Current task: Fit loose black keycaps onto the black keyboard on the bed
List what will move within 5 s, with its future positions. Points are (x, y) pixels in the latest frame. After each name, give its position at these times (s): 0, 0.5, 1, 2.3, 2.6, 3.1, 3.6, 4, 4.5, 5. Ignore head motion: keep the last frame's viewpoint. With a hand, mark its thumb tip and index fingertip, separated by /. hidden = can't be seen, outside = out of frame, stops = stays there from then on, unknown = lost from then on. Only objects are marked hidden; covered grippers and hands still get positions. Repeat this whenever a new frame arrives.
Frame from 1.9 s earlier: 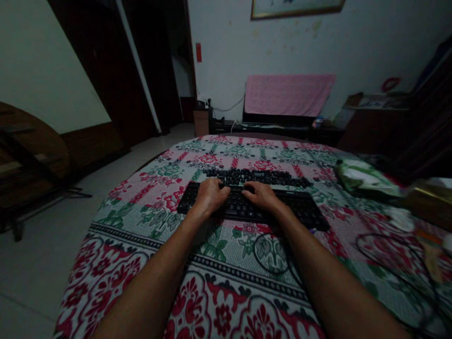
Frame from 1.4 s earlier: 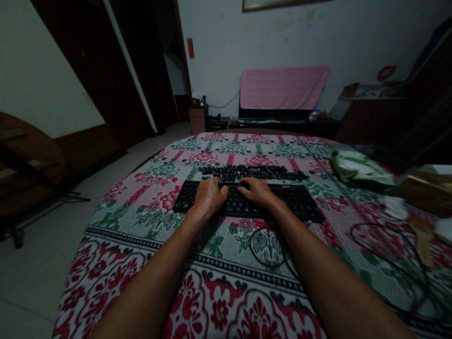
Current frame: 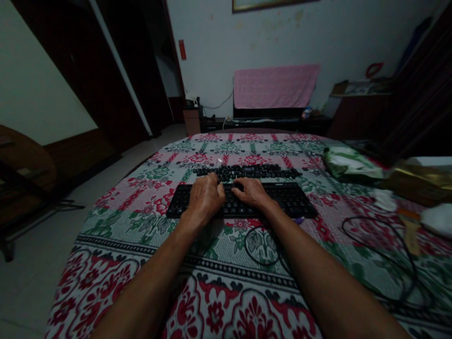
thin metal prying tool: (220, 165) (209, 176) (212, 176) (203, 171) (203, 170) (203, 171) (203, 171) (203, 171) (203, 171) (209, 177)
black keycap: hidden (216, 188) (222, 186) (232, 178) (234, 178) (234, 178) (233, 178) (233, 177) (233, 178) hidden
left hand: (218, 184)/(216, 184) (211, 176)/(211, 178) (217, 172)/(216, 175) (211, 170)/(209, 173) (211, 171)/(210, 173) (211, 172)/(210, 174) (211, 172)/(210, 174) (211, 172)/(211, 174) (212, 172)/(211, 175) (219, 181)/(217, 184)
right hand: (233, 189)/(233, 183) (222, 192)/(219, 188) (223, 188)/(222, 189) (233, 176)/(234, 179) (235, 178)/(235, 178) (235, 180)/(235, 179) (235, 181)/(234, 179) (235, 180)/(235, 179) (234, 178)/(235, 178) (243, 185)/(243, 185)

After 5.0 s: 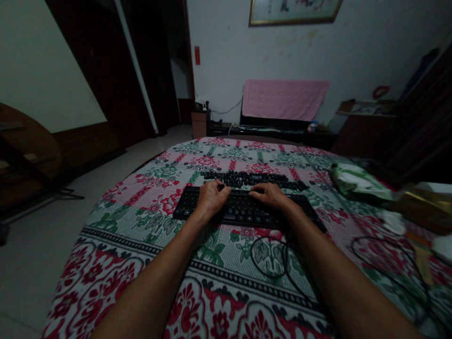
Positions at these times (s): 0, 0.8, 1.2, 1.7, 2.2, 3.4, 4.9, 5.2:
black keyboard: (248, 208) (244, 205) (239, 204) stops
left hand: (229, 187)/(227, 190) (218, 181)/(216, 184) (220, 186)/(218, 186) (224, 190)/(221, 189) (224, 192)/(221, 190) (223, 185)/(222, 186) (244, 188)/(243, 188) (242, 186)/(240, 185)

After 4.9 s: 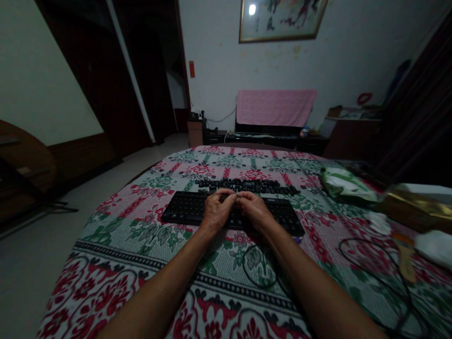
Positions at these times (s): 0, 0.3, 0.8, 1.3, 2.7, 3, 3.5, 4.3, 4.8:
black keycap: (236, 198) (236, 197) (245, 187) (239, 191) (239, 192) (239, 191) (241, 191) hidden hidden
left hand: (235, 195)/(234, 196) (233, 193)/(232, 192) (223, 189)/(223, 188) (221, 188)/(221, 189) (223, 191)/(223, 191) (223, 190)/(223, 191) (222, 190)/(222, 191) (221, 197)/(220, 199) (220, 200)/(218, 201)
right hand: (236, 199)/(236, 197) (235, 200)/(234, 198) (246, 187)/(245, 188) (241, 192)/(240, 192) (240, 191)/(241, 196) (241, 189)/(240, 192) (242, 189)/(241, 191) (256, 200)/(255, 197) (246, 202)/(246, 198)

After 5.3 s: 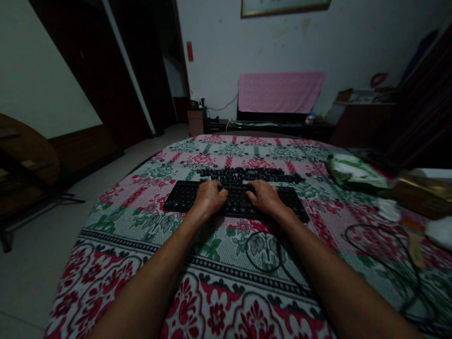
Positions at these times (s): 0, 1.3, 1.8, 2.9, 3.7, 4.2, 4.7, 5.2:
black keycap: hidden (224, 191) (238, 186) (245, 180) (246, 180) hidden hidden hidden
left hand: (224, 190)/(224, 190) (224, 180)/(223, 182) (222, 174)/(221, 175) (224, 178)/(223, 180) (224, 179)/(224, 181) (227, 187)/(225, 188) (229, 189)/(228, 191) (230, 191)/(230, 192)
right hand: (248, 191)/(248, 186) (226, 194)/(226, 196) (240, 190)/(240, 186) (247, 179)/(247, 181) (247, 180)/(247, 181) (246, 185)/(250, 186) (271, 190)/(274, 185) (267, 190)/(271, 186)

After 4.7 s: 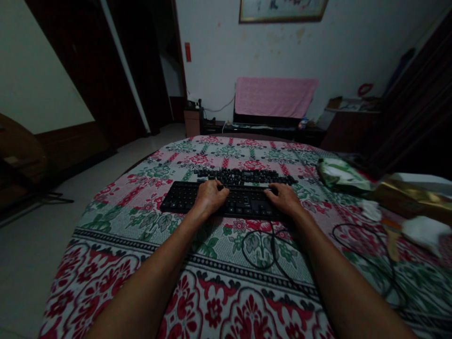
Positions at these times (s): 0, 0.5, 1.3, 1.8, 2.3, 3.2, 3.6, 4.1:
black keycap: hidden hidden hidden hidden hidden (245, 188) (257, 179) (248, 183)
left hand: (226, 190)/(225, 192) (228, 192)/(227, 192) (224, 191)/(224, 192) (227, 190)/(228, 191) (236, 183)/(235, 185) (236, 174)/(234, 174) (227, 170)/(224, 171) (228, 172)/(226, 173)
right hand: (266, 191)/(269, 187) (262, 191)/(266, 187) (254, 192)/(254, 189) (254, 192)/(254, 189) (256, 192)/(254, 189) (247, 194)/(249, 191) (259, 181)/(256, 179) (249, 182)/(249, 185)

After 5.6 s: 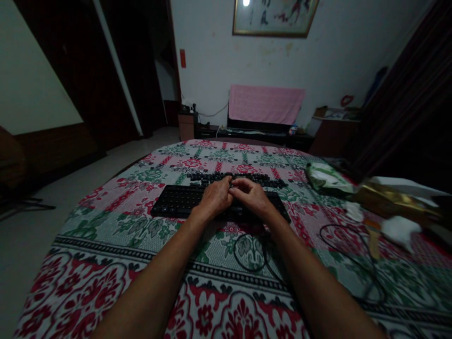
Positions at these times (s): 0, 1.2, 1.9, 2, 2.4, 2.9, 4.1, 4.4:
black keyboard: (220, 203) (221, 204) (231, 207) (233, 207) (235, 206) (229, 207) stops
left hand: (229, 192)/(232, 181) (177, 188)/(172, 190) (188, 189)/(184, 189) (193, 187)/(189, 184) (226, 199)/(226, 195) (229, 198)/(225, 197) stops
right hand: (231, 190)/(230, 184) (268, 184)/(264, 188) (274, 185)/(272, 187) (268, 183)/(266, 184) (248, 193)/(247, 193) (250, 196)/(250, 198) (244, 202)/(244, 203) (243, 205)/(243, 206)

